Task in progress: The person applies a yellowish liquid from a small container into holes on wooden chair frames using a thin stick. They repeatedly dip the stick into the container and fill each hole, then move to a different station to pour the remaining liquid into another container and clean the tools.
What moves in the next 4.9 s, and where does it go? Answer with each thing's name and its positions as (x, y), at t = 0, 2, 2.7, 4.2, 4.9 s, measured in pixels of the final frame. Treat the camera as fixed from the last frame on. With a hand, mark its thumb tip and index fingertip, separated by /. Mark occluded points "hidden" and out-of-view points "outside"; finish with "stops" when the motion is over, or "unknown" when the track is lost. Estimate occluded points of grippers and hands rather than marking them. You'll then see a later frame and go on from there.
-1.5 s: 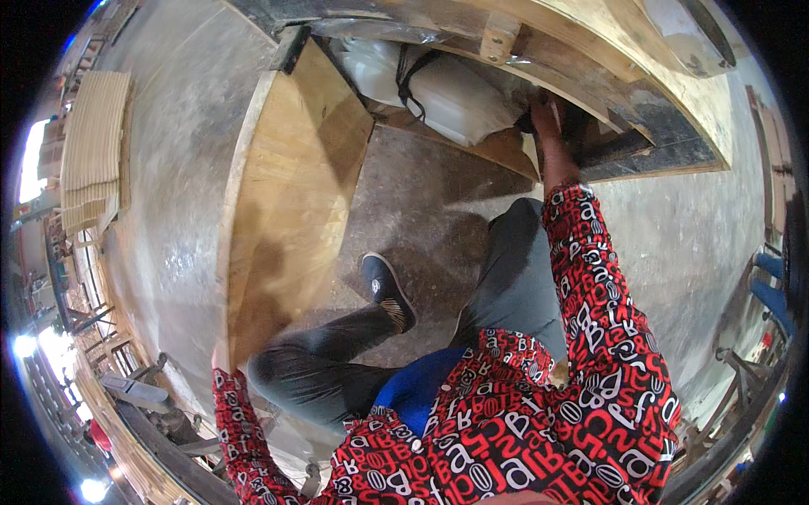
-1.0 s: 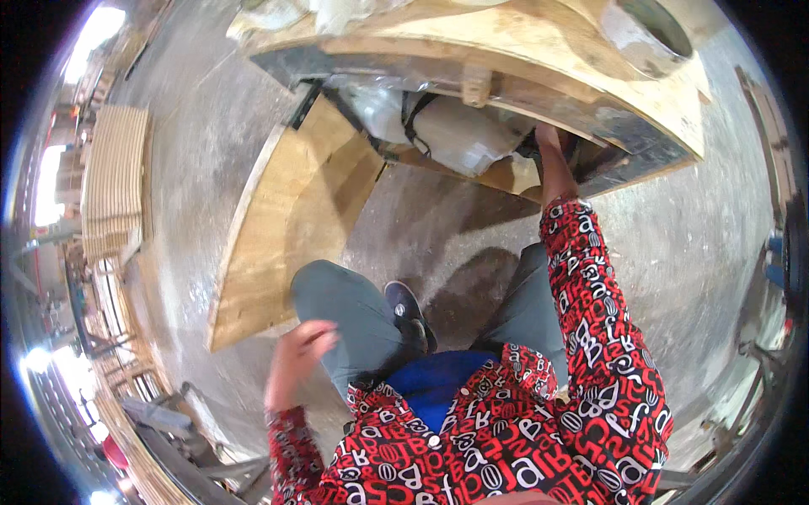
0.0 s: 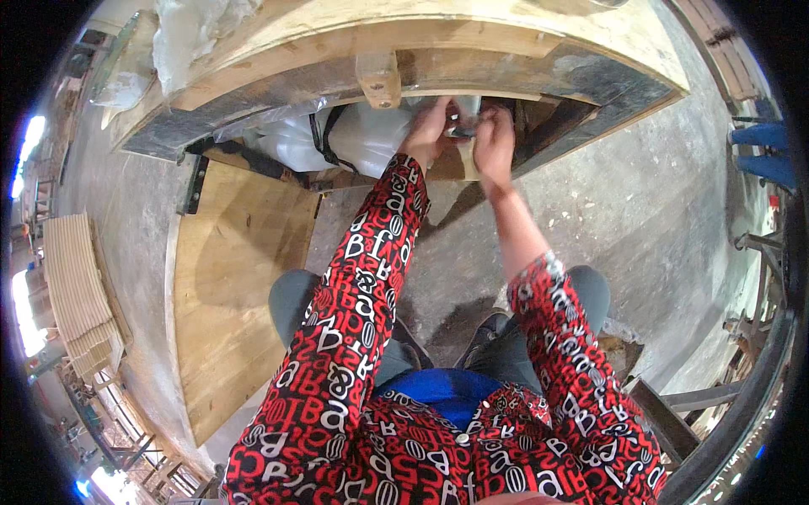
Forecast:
white cloth rag: (466, 111) (624, 284) (603, 359) (617, 489) outside
left hand: (440, 90)/(453, 98) (452, 119)/(457, 123) (457, 58)/(447, 53) unknown
right hand: (477, 115)/(474, 114) (689, 272)/(675, 245) (623, 347)/(616, 338) (629, 495)/(625, 497) outside

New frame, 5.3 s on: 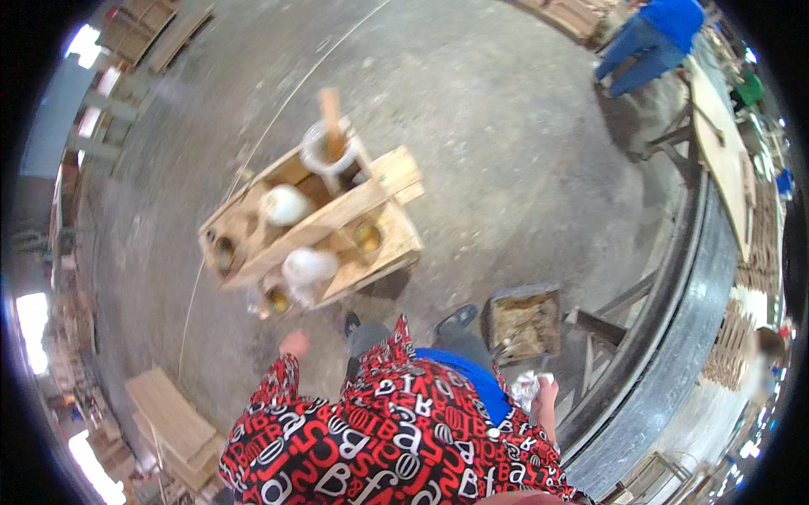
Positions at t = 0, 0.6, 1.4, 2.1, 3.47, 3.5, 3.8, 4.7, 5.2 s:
white cloth rag: (527, 389) (573, 149) outside hidden hidden hidden hidden hidden hidden
left hand: (311, 334)/(307, 336) (489, 39)/(518, 50) outside outside unknown
right hand: (541, 374)/(542, 370) (588, 160)/(592, 152) outside outside unknown

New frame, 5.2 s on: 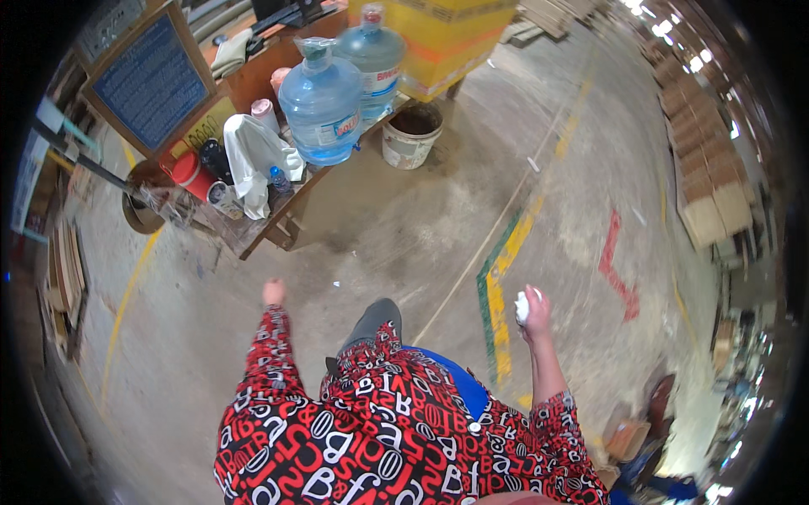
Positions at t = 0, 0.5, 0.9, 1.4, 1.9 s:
white cloth rag: (523, 306) (463, 123) (425, 120) hidden hidden
left hand: (286, 277)/(285, 280) (366, 206)/(365, 211) (404, 202)/(404, 202) (489, 172)/(488, 174) (481, 177)/(484, 174)
right hand: (526, 285)/(521, 292) (453, 118)/(459, 122) (423, 121)/(415, 118) (430, 119)/(421, 117) (434, 128)/(426, 126)

